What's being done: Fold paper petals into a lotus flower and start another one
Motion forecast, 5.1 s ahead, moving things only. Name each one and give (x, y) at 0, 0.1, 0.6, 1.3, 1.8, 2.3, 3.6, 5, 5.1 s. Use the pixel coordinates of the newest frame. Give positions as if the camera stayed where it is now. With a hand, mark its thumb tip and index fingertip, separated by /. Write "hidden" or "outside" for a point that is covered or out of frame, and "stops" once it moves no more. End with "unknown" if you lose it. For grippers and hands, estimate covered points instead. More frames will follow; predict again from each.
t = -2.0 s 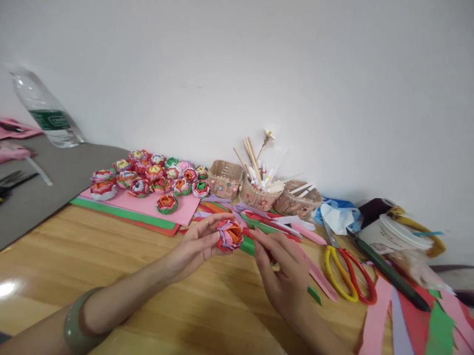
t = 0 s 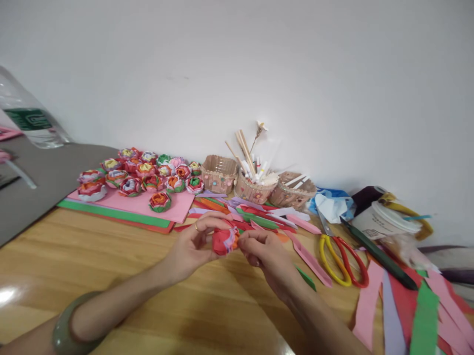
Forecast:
red, lilac and orange paper lotus flower: (225, 241) (226, 241) (225, 240) (223, 236) (224, 240) (223, 230) (227, 236) stops
left hand: (225, 253)/(228, 230) (224, 252)/(230, 234) (227, 252)/(226, 228) (223, 247)/(223, 224) (223, 250)/(226, 231) (225, 247)/(224, 215) (225, 253)/(228, 223) stops
right hand: (239, 244)/(243, 252) (238, 244)/(245, 254) (237, 243)/(234, 252) (234, 234)/(239, 251) (232, 236)/(235, 249) (247, 225)/(240, 240) (237, 238)/(234, 246) (233, 235)/(231, 243) (232, 236)/(230, 244)

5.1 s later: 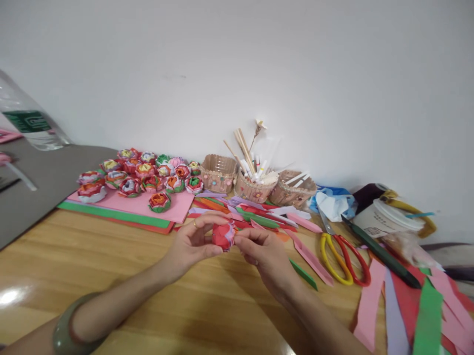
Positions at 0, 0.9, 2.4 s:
red, lilac and orange paper lotus flower: (224, 236) (230, 233) (140, 206)
left hand: (221, 250)/(224, 223) (225, 249)/(227, 218) (142, 216)/(142, 197)
right hand: (232, 236)/(230, 244) (231, 238)/(234, 247) (208, 264)/(202, 268)

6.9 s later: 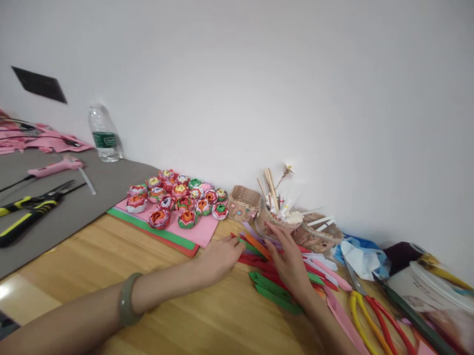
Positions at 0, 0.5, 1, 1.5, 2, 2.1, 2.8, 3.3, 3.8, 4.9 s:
bunch of folded orange, red, pink and lilac paper petals: (254, 244) (250, 249) (252, 253) (222, 229) (219, 220) (219, 219) (239, 255) (246, 257) (240, 260) (243, 246)
left hand: (232, 255)/(240, 253) (225, 256)/(231, 254) (243, 253)/(245, 257) (229, 227)/(230, 226) (223, 220)/(228, 215) (224, 220)/(229, 216) (245, 250)/(250, 246) (245, 247)/(251, 241) (248, 249)/(257, 249) (245, 242)/(252, 237)
right hand: (268, 239)/(263, 224) (258, 259)/(255, 251) (255, 255)/(253, 259) (241, 270)/(236, 270) (248, 266)/(238, 259) (250, 262)/(243, 258) (246, 264)/(240, 269) (247, 257)/(245, 263) (241, 266)/(238, 266) (247, 254)/(248, 273)

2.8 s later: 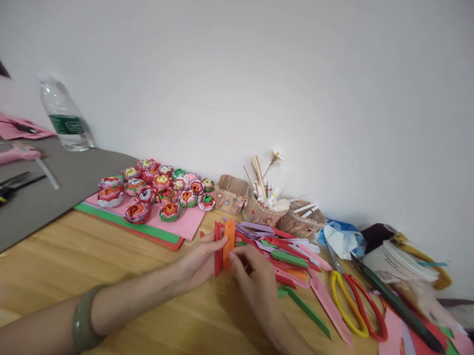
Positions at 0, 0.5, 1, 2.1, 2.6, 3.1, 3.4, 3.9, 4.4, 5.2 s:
bunch of folded orange, red, pink and lilac paper petals: (225, 246) (232, 247) (226, 250) (229, 236) (212, 211) (225, 236) (222, 231) (221, 235) (208, 216) (215, 227)
left hand: (231, 239)/(236, 235) (231, 236)/(238, 230) (234, 238)/(244, 238) (231, 232)/(239, 226) (213, 208)/(220, 200) (229, 234)/(234, 232) (225, 232)/(229, 228) (225, 235)/(230, 231) (210, 216)/(217, 208) (216, 227)/(223, 221)
right hand: (232, 254)/(226, 258) (233, 247)/(231, 252) (228, 255)/(224, 255) (233, 244)/(235, 262) (221, 251)/(218, 255) (235, 236)/(233, 241) (228, 245)/(223, 235) (225, 249)/(217, 245) (267, 232)/(259, 233) (285, 251)/(275, 250)

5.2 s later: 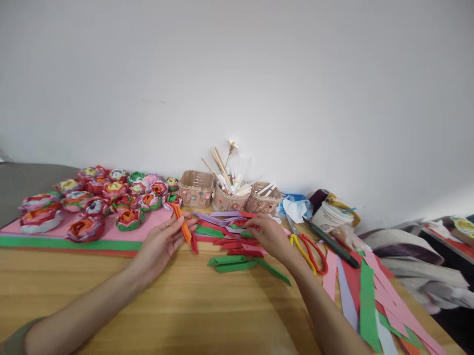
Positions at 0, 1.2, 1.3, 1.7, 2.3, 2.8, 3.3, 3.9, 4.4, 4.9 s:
bunch of folded orange, red, pink and lilac paper petals: (181, 223) (193, 231) (193, 232) (194, 237) (193, 234) (191, 229) (191, 229) (189, 229) (193, 226) (191, 235)
left hand: (183, 222)/(190, 215) (198, 230)/(203, 228) (199, 231)/(204, 227) (197, 234)/(201, 233) (195, 231)/(200, 231) (195, 227)/(198, 227) (196, 228)/(199, 226) (195, 227)/(198, 224) (196, 228)/(200, 224) (200, 234)/(202, 233)
right hand: (251, 228)/(243, 229) (198, 233)/(198, 234) (200, 234)/(198, 235) (209, 235)/(202, 234) (235, 214)/(236, 217) (204, 234)/(201, 235) (200, 243)/(192, 242) (197, 239)/(195, 245) (202, 236)/(199, 240) (201, 235)/(200, 246)

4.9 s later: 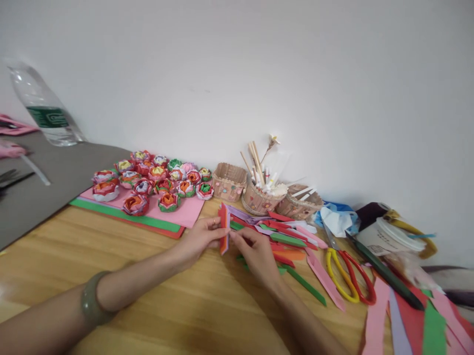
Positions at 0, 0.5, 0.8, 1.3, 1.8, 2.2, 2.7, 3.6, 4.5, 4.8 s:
bunch of folded orange, red, pink and lilac paper petals: (224, 229) (240, 241) (234, 234) (228, 228) (226, 229) (226, 230) (228, 227) (231, 229) (226, 230) (219, 259)
left hand: (234, 231)/(234, 229) (241, 250)/(237, 240) (237, 235)/(231, 224) (233, 225)/(225, 225) (233, 224)/(228, 225) (229, 222)/(225, 225) (228, 220)/(229, 215) (229, 221)/(230, 218) (228, 231)/(226, 229) (217, 236)/(220, 236)
right hand: (233, 232)/(231, 242) (242, 244)/(244, 240) (241, 246)/(236, 245) (232, 242)/(224, 236) (232, 238)/(235, 255) (234, 235)/(240, 253) (236, 232)/(227, 232) (234, 238)/(229, 247) (237, 231)/(237, 251) (240, 231)/(236, 238)

